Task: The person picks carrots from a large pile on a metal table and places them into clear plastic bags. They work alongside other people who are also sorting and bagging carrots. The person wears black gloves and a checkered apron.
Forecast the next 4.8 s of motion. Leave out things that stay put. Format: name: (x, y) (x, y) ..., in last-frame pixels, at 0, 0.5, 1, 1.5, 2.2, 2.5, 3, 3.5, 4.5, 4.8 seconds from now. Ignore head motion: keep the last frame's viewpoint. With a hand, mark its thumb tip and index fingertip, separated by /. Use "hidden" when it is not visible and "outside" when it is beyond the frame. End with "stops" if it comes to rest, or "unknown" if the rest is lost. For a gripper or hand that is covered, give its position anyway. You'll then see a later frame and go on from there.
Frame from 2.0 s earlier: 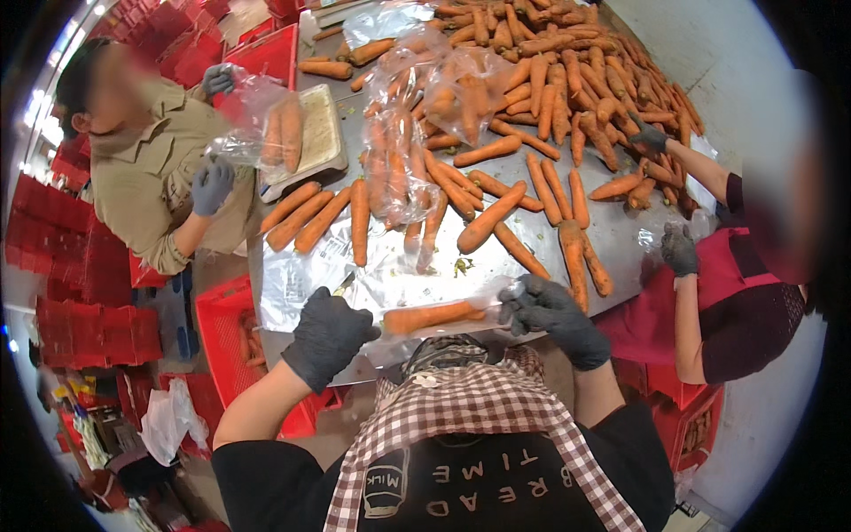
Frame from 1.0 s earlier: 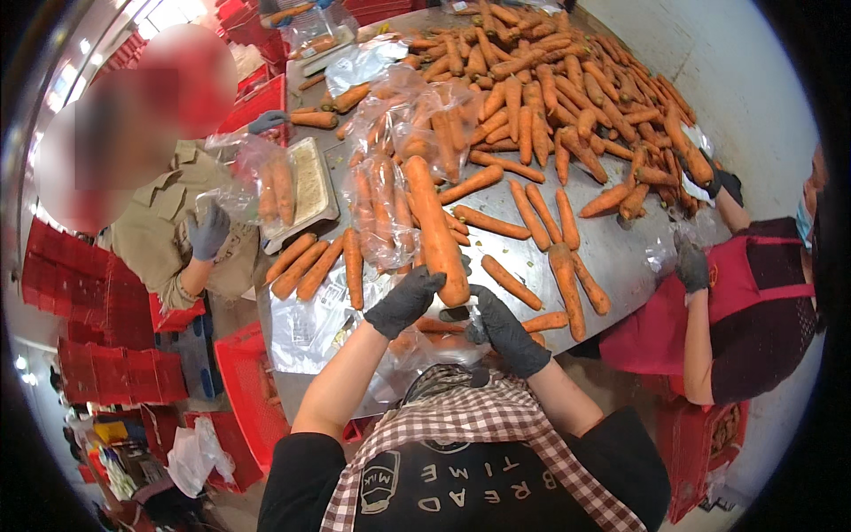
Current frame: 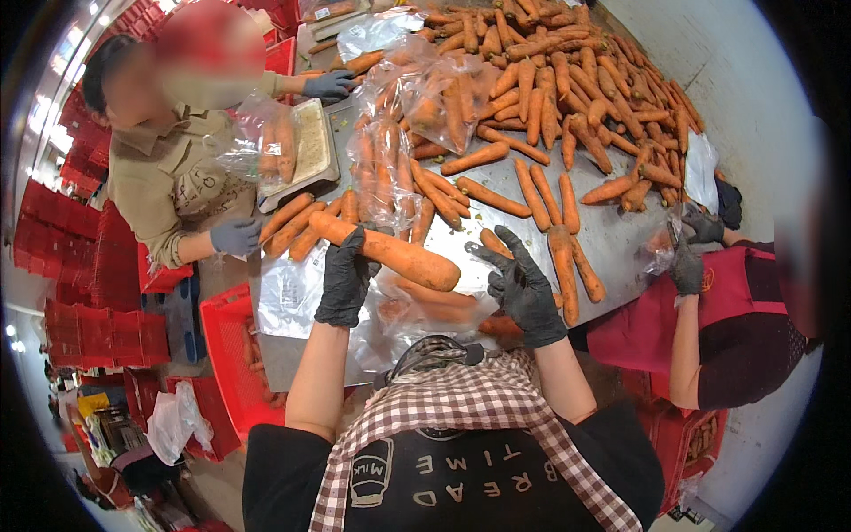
clear plastic bag: (423, 313) (427, 311) (404, 318) (407, 304) (431, 300) (445, 315) (409, 313) (420, 302) (398, 283) (350, 83)
orange carrot: (436, 294) (436, 294) (378, 324) (393, 302) (423, 282) (444, 285) (435, 281) (424, 287) (398, 300) (356, 121)
thick orange carrot: (386, 250) (427, 313) (412, 318) (415, 315) (440, 315) (445, 313) (409, 317) (444, 316) (404, 312) (356, 131)
slender orange carrot: (497, 246) (497, 246) (497, 246) (497, 246) (504, 252) (452, 246) (352, 282) (412, 292) (406, 283) (365, 110)
left hand: (360, 230)/(369, 229) (411, 327)/(404, 316) (350, 345)/(356, 335) (375, 327)/(383, 312) (391, 316)/(391, 296) (433, 266)/(436, 249) (341, 280)/(347, 261) (435, 314)/(429, 295) (326, 288)/(318, 276) (323, 299)/(320, 290)
right hand: (523, 247)/(499, 232) (497, 285)/(490, 253) (474, 297)/(473, 251) (451, 305)/(442, 279) (515, 265)/(521, 266) (492, 269)/(479, 271) (461, 344)/(453, 323) (475, 279)/(461, 274) (393, 232)/(394, 241) (338, 11)/(348, 30)

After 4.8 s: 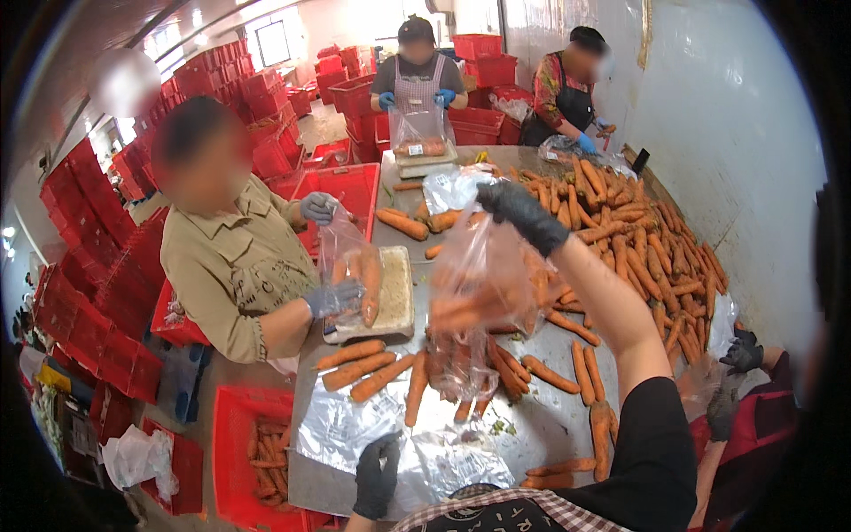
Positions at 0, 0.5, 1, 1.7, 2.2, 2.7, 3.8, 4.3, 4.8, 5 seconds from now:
clear plastic bag: (481, 277) (452, 231) (449, 236) stops
orange carrot: (472, 309) (445, 237) hidden hidden hidden hidden hidden hidden hidden hidden
thick orange carrot: (473, 321) (445, 247) hidden hidden hidden hidden hidden hidden hidden hidden
slender orange carrot: (479, 298) (446, 226) hidden hidden hidden hidden hidden hidden hidden hidden
clear plastic bag: (459, 465) (459, 465) (459, 465) (486, 420) (502, 449) (465, 426) (558, 457) (536, 444) (514, 466) (492, 451)
left hand: (394, 451)/(390, 441) (399, 463)/(399, 455) (418, 470)/(405, 456) (437, 423)/(446, 422) (480, 456)/(471, 439) (409, 427)/(414, 420) (510, 425)/(516, 423) (491, 410)/(486, 408) (491, 434)/(492, 427) (427, 416)/(431, 414)
right hand: (476, 192)/(476, 211) (467, 244)/(468, 236) (503, 353)/(499, 344) (527, 471)/(521, 456) (512, 448)/(508, 447) (570, 429)/(557, 432) (594, 446)/(584, 444) (556, 444)/(547, 442) (524, 442)/(522, 443) (566, 430)/(565, 427)

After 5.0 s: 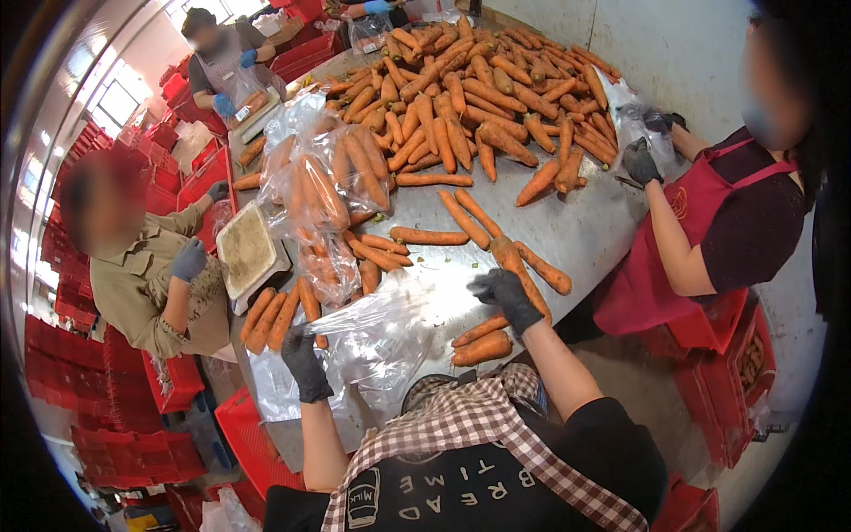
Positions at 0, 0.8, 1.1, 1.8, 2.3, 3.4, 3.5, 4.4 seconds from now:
clear plastic bag: (379, 339) (433, 313) (394, 334) (417, 337) stops
long carrot with a dirty top: (520, 275) (520, 275) (520, 275) (516, 268) (480, 252) (423, 289) (413, 277) (393, 265)
left hand: (314, 331)/(316, 328) (406, 378)/(417, 357) (347, 346)/(331, 325) (372, 349)/(357, 330) (420, 302)/(409, 275) (367, 225)/(413, 227) (356, 223)/(396, 221) (416, 270)/(409, 248)
right hand: (473, 286)/(472, 283) (476, 249)/(472, 248) (452, 309)/(435, 292) (521, 289)/(532, 273) (494, 280)/(509, 257) (434, 291)/(423, 292) (439, 283)/(424, 290) (426, 306)/(419, 297)

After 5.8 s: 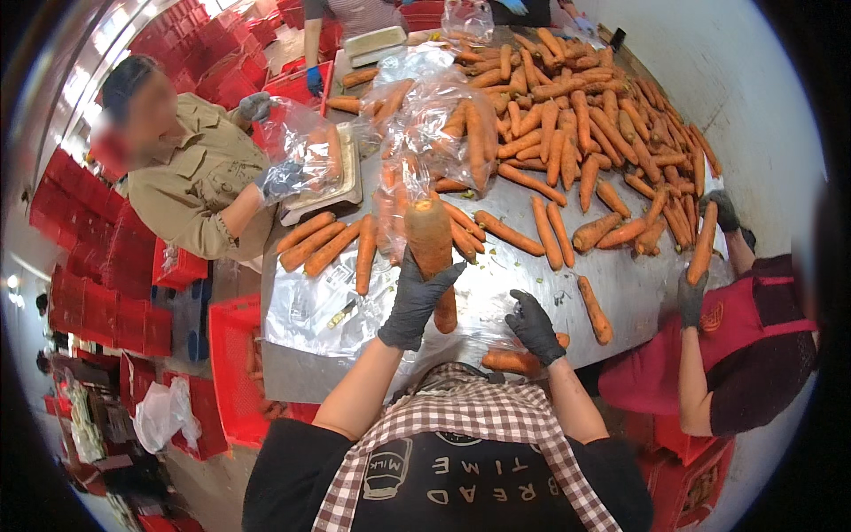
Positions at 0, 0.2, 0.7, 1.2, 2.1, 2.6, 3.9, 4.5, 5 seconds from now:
long carrot with a dirty top: (433, 259) (392, 261) (352, 327) hidden hidden hidden hidden hidden hidden
large dirt-streaked carrot: (569, 165) hidden hidden hidden (570, 165) (558, 163) (482, 254) (467, 256) (482, 277)
left hand: (458, 266)/(439, 240) (419, 258)/(390, 239) (332, 306)/(329, 300) (384, 309)/(377, 301) (465, 333)/(472, 322) (471, 281)/(477, 275) (446, 198)/(469, 200) (410, 207)/(451, 211) (444, 243)/(470, 239)
right hand: (510, 318)/(513, 296) (524, 311)/(521, 285) (533, 300)/(523, 280) (532, 310)/(521, 293) (563, 180)/(574, 180) (553, 208)/(547, 213) (509, 264)/(489, 266) (496, 328)/(505, 279) (490, 313)/(504, 269)

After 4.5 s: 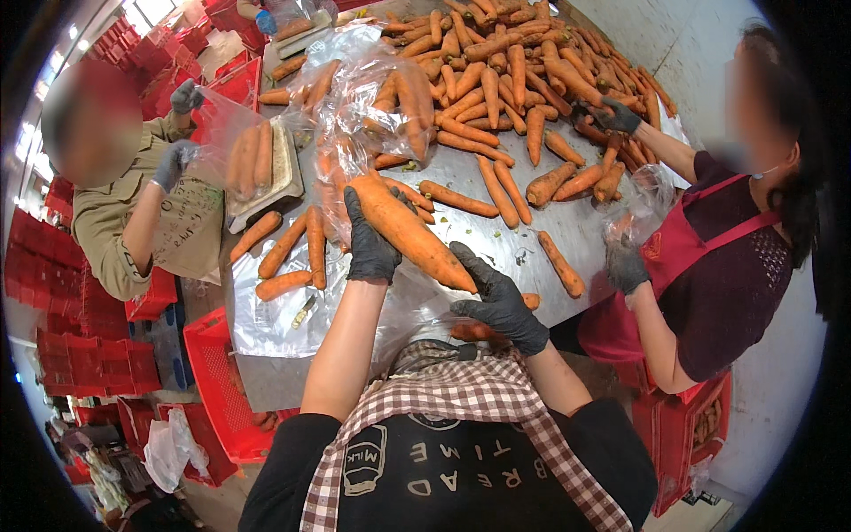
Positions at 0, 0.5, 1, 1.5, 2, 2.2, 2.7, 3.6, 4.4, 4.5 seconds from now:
large dirt-streaked carrot: (411, 233) (427, 253) (510, 240) (477, 270) (464, 278) (462, 276) (470, 284) (472, 235) (441, 260) (436, 273)
small knife: (303, 313) (303, 313) (306, 307) (315, 278) (405, 257) (425, 257) hidden hidden (323, 306) (323, 306)
left hand: (345, 193)/(389, 188) (387, 223)/(415, 213) (304, 313)/(302, 306) (320, 290)/(321, 282) (407, 269)/(399, 239) (403, 269)/(408, 240) (373, 247)/(376, 232) (356, 269)/(360, 248) (427, 290)/(421, 260) (431, 303)/(419, 256)
right hand: (453, 304)/(455, 250) (444, 290)/(451, 242) (522, 216)/(512, 203) (458, 263)/(464, 238) (440, 289)/(448, 255) (439, 291)/(449, 255) (447, 304)/(453, 264) (521, 223)/(490, 220) (493, 239)/(464, 229) (480, 248)/(454, 241)

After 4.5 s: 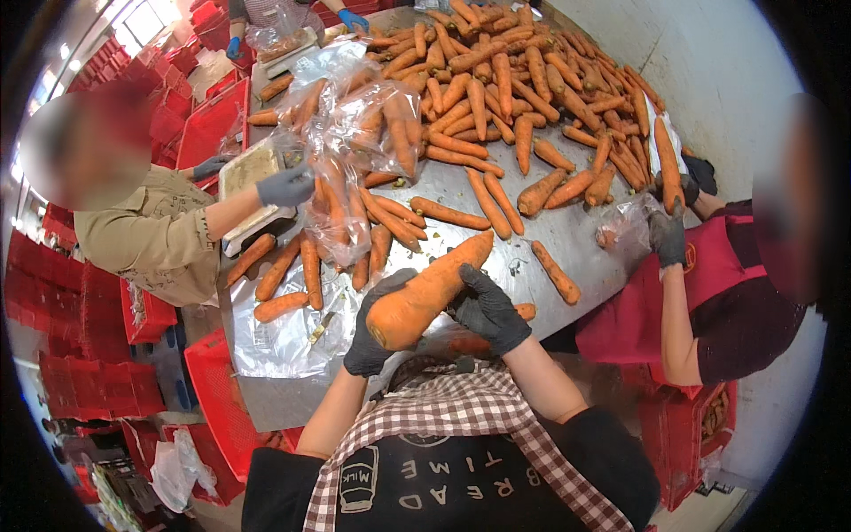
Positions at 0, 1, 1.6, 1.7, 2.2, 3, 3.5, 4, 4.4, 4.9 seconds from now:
clear plastic bag: (428, 346) (434, 309) (420, 320) (414, 319) (419, 314) (389, 301) (405, 320) (406, 328) (422, 323) (422, 323)
large dirt-streaked carrot: (428, 290) (430, 299) (420, 308) (413, 309) (416, 307) (411, 301) (418, 312) (416, 315) (427, 305) (427, 305)
straight orange carrot: (311, 270) (311, 270) (311, 270) (311, 270) (311, 270) (304, 219) (375, 227) (382, 237) stops
left hand: (425, 320)/(411, 274) (454, 318)/(444, 287) (355, 330)/(354, 330) (344, 334)/(341, 336) (383, 350)/(382, 345) (296, 202)/(301, 208) (348, 216)/(362, 202) (352, 223)/(364, 221) stops
right hand: (471, 263)/(445, 256) (485, 277)/(488, 272) (514, 281)/(512, 270) (509, 285)/(505, 276) (496, 285)/(488, 267) (482, 285)/(474, 272) (442, 282)/(432, 283) (449, 290)/(449, 285) (454, 265)/(464, 239) (454, 251)/(459, 240)

